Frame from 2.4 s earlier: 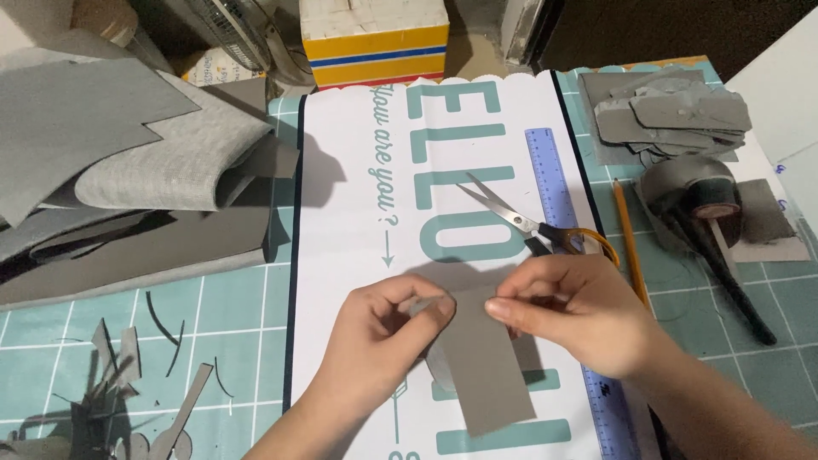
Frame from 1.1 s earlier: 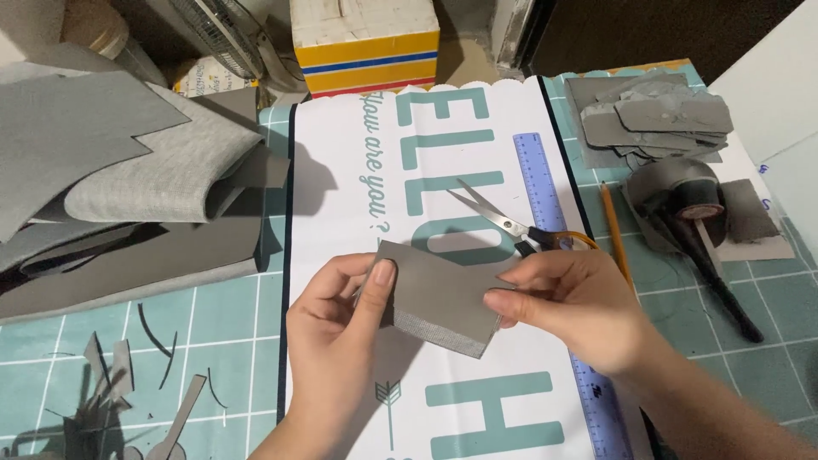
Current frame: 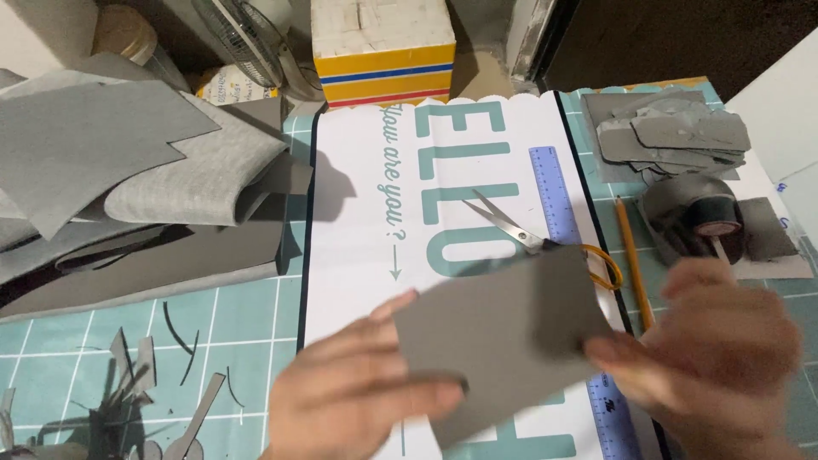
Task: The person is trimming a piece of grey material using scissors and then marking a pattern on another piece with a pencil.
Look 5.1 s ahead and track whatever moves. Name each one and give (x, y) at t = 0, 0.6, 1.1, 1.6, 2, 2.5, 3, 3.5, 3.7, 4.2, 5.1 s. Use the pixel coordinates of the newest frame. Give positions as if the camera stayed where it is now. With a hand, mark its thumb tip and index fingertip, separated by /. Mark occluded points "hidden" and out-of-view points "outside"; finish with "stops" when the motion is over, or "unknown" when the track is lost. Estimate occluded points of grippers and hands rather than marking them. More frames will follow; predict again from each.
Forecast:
folded grey material piece: (501, 342) (511, 355) (505, 316) (499, 272) (494, 272) (489, 271) (488, 271) (488, 272) (483, 297) (470, 342) (470, 381)
left hand: (392, 423)/(450, 392) (460, 427)/(474, 426) (434, 406)/(474, 380) (453, 325)/(450, 305) (450, 322)/(439, 289) (445, 315)/(434, 302) (444, 317)/(437, 289) (409, 297)/(435, 296) (439, 336)/(442, 277) (466, 358)/(420, 359) (469, 325)/(483, 334)
right hand: (586, 328)/(601, 346) (610, 347)/(611, 337) (585, 321)/(549, 293) (542, 293)/(543, 278) (538, 292)/(533, 273) (533, 289)/(525, 279) (534, 288)/(520, 271) (533, 283)/(520, 271) (537, 299)/(518, 295) (511, 330)/(476, 315) (500, 326)/(505, 339)

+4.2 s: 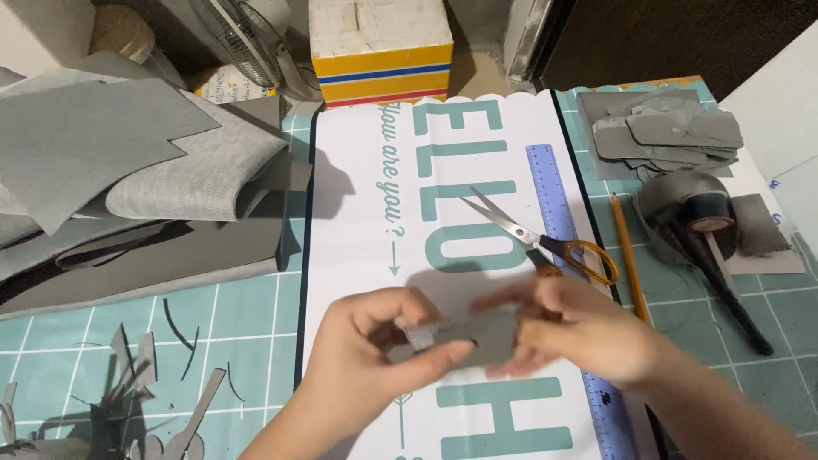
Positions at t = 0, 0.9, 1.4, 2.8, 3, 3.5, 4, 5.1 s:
folded grey material piece: (470, 337) (471, 376) (469, 372) (436, 302) (455, 316) (456, 378) (467, 381) (465, 352)
left hand: (467, 352)/(421, 353) (470, 319)/(483, 328) (469, 318)/(443, 360) (423, 285)/(414, 280) (432, 305)/(418, 284) (465, 351)/(448, 351) (463, 325)/(446, 350) (452, 323)/(440, 325)
right hand: (510, 326)/(476, 312) (500, 322)/(505, 334) (502, 317)/(504, 332) (489, 317)/(484, 312) (502, 294)/(496, 286) (482, 340)/(494, 344) (478, 338)/(500, 348) (502, 314)/(490, 299)

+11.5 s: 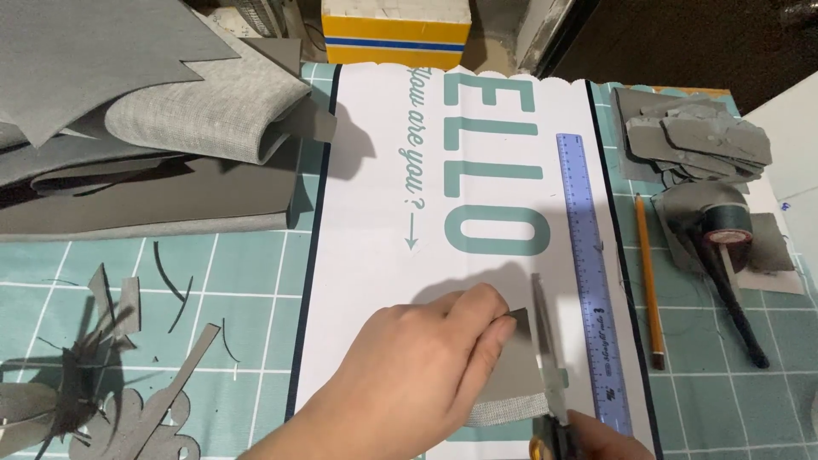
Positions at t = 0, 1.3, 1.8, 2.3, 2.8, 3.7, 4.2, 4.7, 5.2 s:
folded grey material piece: (504, 374) (474, 346) (538, 246) (569, 220) (516, 303) (491, 379) (491, 383) (489, 359) (483, 291)
orange-handled scissors: (555, 390) (602, 307) stops
thin grey offcut strip: hidden hidden (481, 340) (484, 359) (204, 343) (198, 349) stops
left hand: (499, 329)/(491, 328) (471, 302)/(449, 309) (432, 279)/(429, 283) (451, 319)/(470, 332) (157, 317)/(200, 314) (494, 335)/(482, 366) (496, 335)/(476, 363) (482, 293)/(490, 315) (448, 249)/(461, 267)
right hand: (536, 459)/(528, 413) (492, 316)/(486, 331) (595, 242)/(590, 235) (626, 220)/(622, 225) (569, 278)/(563, 293) (517, 335)/(524, 349) (521, 335)/(520, 339) (545, 285)/(507, 300) (484, 342)/(463, 317)

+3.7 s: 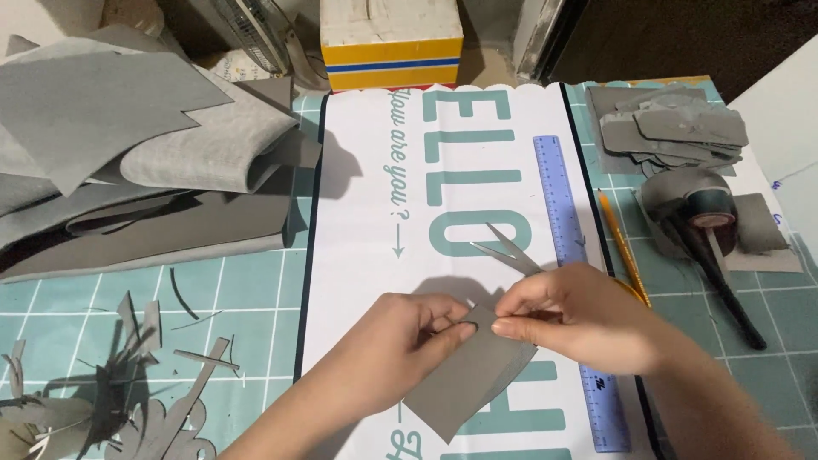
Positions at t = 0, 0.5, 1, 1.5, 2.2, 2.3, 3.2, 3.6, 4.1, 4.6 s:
folded grey material piece: (470, 371) (471, 374) (465, 352) (456, 288) (457, 256) (455, 250) (454, 249) (465, 254) (470, 253) (455, 304)
left hand: (468, 328)/(458, 358) (471, 329)/(452, 355) (454, 290)/(465, 311) (416, 252)/(433, 268) (420, 255)/(428, 253) (420, 251)/(426, 252) (417, 251)/(435, 237) (429, 259)/(448, 239) (422, 252)/(449, 259) (383, 233)/(391, 202)
right hand: (496, 328)/(504, 342) (501, 328)/(502, 333) (513, 278)/(483, 296) (462, 336)/(445, 315) (487, 283)/(487, 261) (490, 275)/(485, 261) (502, 255)/(506, 251) (517, 244)/(512, 268) (523, 240)/(516, 264) (492, 268)/(490, 286)

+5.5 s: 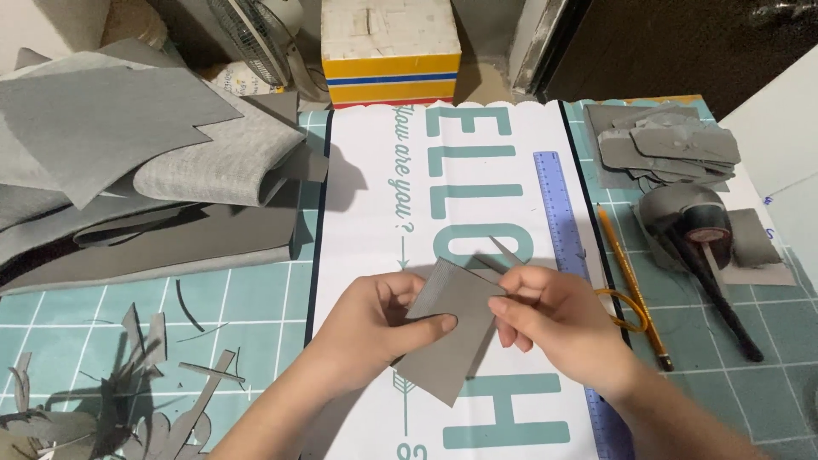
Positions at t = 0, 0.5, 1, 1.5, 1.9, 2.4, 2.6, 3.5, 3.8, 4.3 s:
folded grey material piece: (450, 332) (447, 334) (445, 355) (478, 279) (483, 272) (463, 284) (458, 308) (460, 329) (455, 330) (462, 334)
yellow pencil: (634, 286) (634, 286) (634, 286) (634, 286) (634, 286) (634, 286) (634, 286) (634, 286) (646, 295) (701, 281)
left hand: (451, 320)/(450, 318) (447, 322)/(462, 311) (454, 342)/(438, 344) (443, 292)/(429, 281) (433, 284)/(428, 270) (422, 287)/(403, 297) (418, 317)/(413, 303) (460, 361)/(488, 328) (466, 378)/(472, 347) (467, 376)/(451, 305)
right hand: (493, 301)/(499, 316) (490, 303)/(500, 327) (483, 317)/(477, 299) (528, 259)/(533, 268) (532, 254)/(533, 267) (505, 276)/(511, 273) (492, 307)/(506, 293) (501, 313)/(515, 294) (608, 251)/(627, 252) (677, 224)/(682, 221)

